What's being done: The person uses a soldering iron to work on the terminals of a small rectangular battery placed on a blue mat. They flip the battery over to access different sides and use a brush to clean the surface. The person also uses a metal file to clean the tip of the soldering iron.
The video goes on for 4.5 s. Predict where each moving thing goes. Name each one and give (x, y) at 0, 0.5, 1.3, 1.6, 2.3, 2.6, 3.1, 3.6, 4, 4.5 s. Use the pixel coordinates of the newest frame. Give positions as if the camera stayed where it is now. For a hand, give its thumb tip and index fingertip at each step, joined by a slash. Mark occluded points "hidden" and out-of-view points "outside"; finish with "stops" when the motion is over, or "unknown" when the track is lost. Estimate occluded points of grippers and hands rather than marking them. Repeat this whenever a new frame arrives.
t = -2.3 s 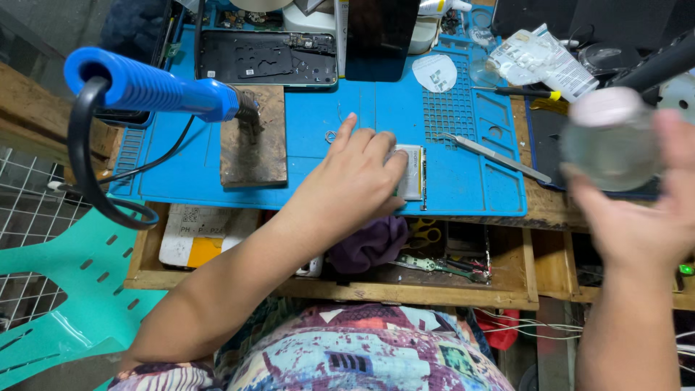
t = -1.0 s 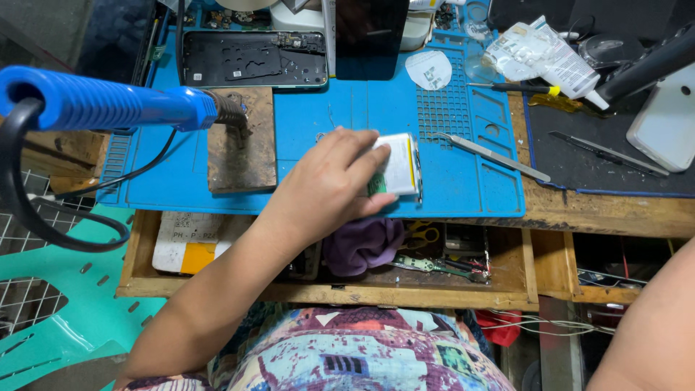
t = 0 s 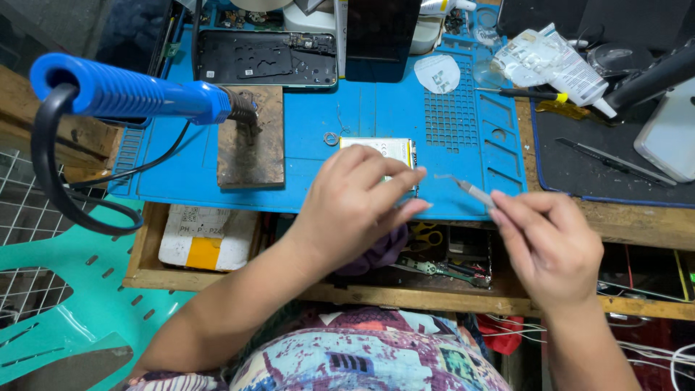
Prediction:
curved metal tweezers: (483, 197) (482, 230) (492, 178) (493, 178) (501, 183) (484, 189) (485, 201) (487, 216) (489, 233) (489, 233)
small coil of solder wire: (331, 138) (331, 138) (331, 138) hidden hidden hidden hidden hidden (386, 192) (373, 158)
left hand: (423, 210)/(419, 174) (408, 237)/(402, 224) (355, 255)/(352, 238) (318, 157)/(328, 140) (339, 161)/(353, 135) (386, 179)/(398, 152) (394, 181)/(407, 155) (405, 175)/(420, 159) (424, 189)/(425, 153) (408, 159)/(407, 148)
right hand: (496, 211)/(501, 196) (495, 240)/(505, 224) (503, 184)/(512, 175) (503, 183)/(512, 173) (509, 182)/(525, 170) (466, 176)/(475, 157) (437, 171)/(442, 162) (452, 153)/(459, 153) (445, 154)/(452, 151) (446, 158)/(486, 58)

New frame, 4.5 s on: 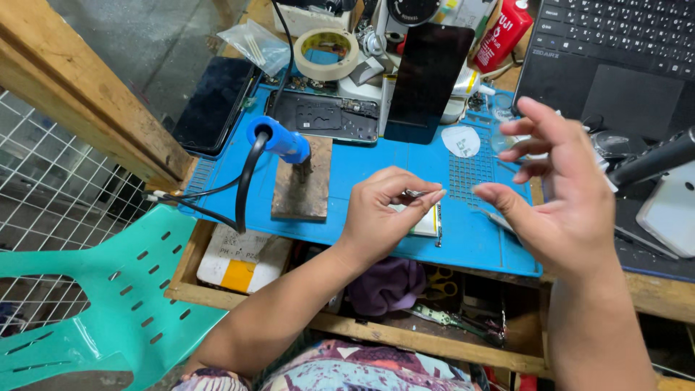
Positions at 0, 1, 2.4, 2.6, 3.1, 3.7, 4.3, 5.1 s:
small coil of solder wire: (409, 195) hidden hidden hidden hidden (431, 190) (431, 184) (422, 186)
blue-handled soldering iron: (285, 143) (278, 138) (311, 100) (380, 123) (564, 128) (667, 182) (651, 238) (575, 251)
left hand: (437, 200)/(437, 191) (433, 211)/(424, 177) (444, 212)/(438, 187) (443, 214)/(437, 188) (444, 210)/(440, 206) (443, 202)/(434, 198) (439, 191)/(436, 187) (434, 193)/(426, 189)
right hand: (472, 198)/(505, 129) (264, 168)/(264, 140) (258, 135)/(290, 100) (316, 137)/(372, 111) (651, 181)/(639, 183) outside/(680, 277) outside/(679, 275) (651, 251)/(628, 262)

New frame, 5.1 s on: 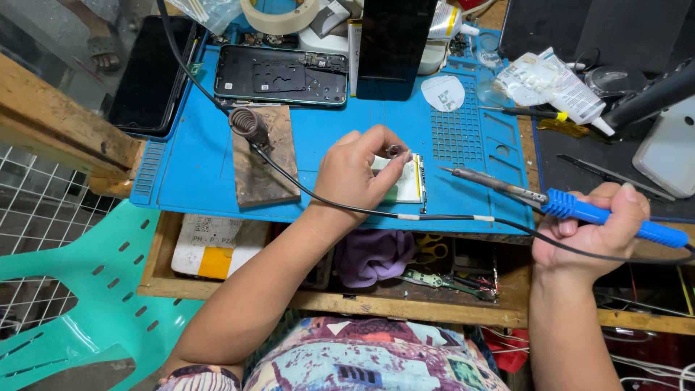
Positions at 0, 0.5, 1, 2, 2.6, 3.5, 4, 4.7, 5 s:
small coil of solder wire: (394, 150) hidden hidden hidden hidden (387, 176) (387, 170) (386, 174) hidden
blue-handled soldering iron: (558, 203) (596, 186) (614, 214) hidden (581, 204) (588, 139) (566, 235) (568, 210) (585, 204)
left hand: (407, 157)/(399, 154) (408, 157)/(391, 156) (407, 162)/(408, 153) (412, 165)/(414, 157) (409, 166)/(404, 165) (410, 176)/(407, 171) stops
right hand: (635, 197)/(612, 210) (678, 197)/(629, 214) (685, 248)/(635, 254) outside (675, 204)/(653, 217) (651, 138)/(620, 155) (647, 240)/(603, 255) (663, 225)/(613, 231) (679, 232)/(639, 224)

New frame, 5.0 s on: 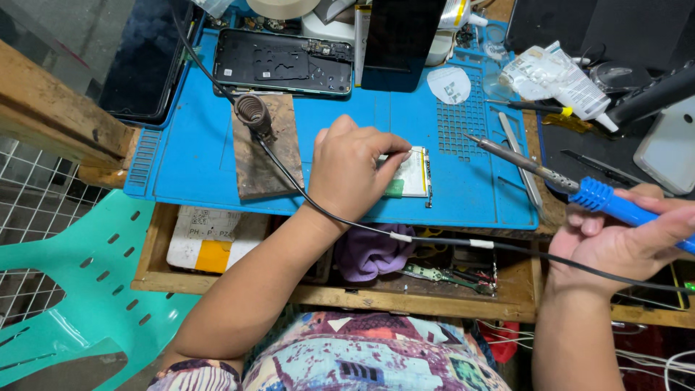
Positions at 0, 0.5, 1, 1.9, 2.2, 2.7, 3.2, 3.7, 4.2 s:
blue-handled soldering iron: (590, 194) (557, 201) (549, 202) stops
right hand: (688, 227)/(644, 217) (651, 194)/(622, 211) (638, 195)/(607, 211) (633, 193)/(603, 209) (632, 193)/(603, 209) (629, 191)/(605, 209) (627, 191)/(615, 211) (630, 191)/(619, 207) (631, 191)/(619, 207)

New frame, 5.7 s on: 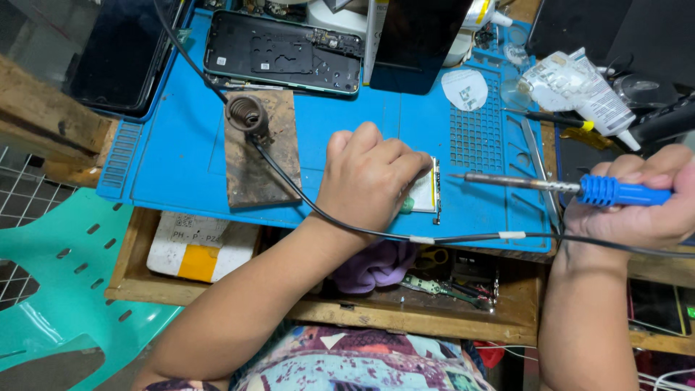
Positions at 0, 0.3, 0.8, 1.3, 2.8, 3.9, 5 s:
blue-handled soldering iron: (592, 190) (591, 186) (582, 178) stops
right hand: (670, 172)/(650, 188) (670, 162)/(641, 189) (679, 153)/(663, 165) (676, 149)/(653, 165) (672, 147)/(646, 169) (675, 150)/(653, 167) (676, 149)/(637, 188)

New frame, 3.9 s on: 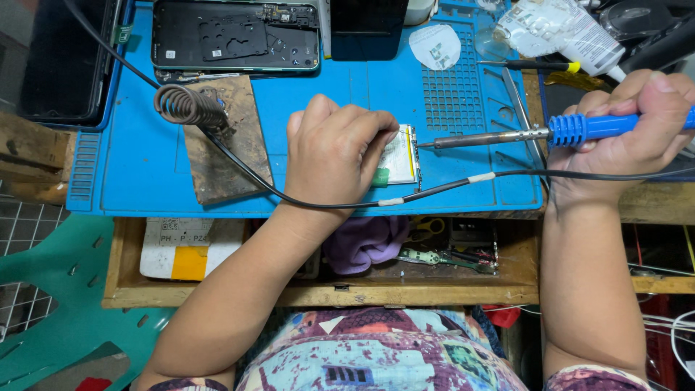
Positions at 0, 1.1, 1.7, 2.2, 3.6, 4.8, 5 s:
right hand: (663, 86)/(641, 108) (664, 84)/(627, 134) stops

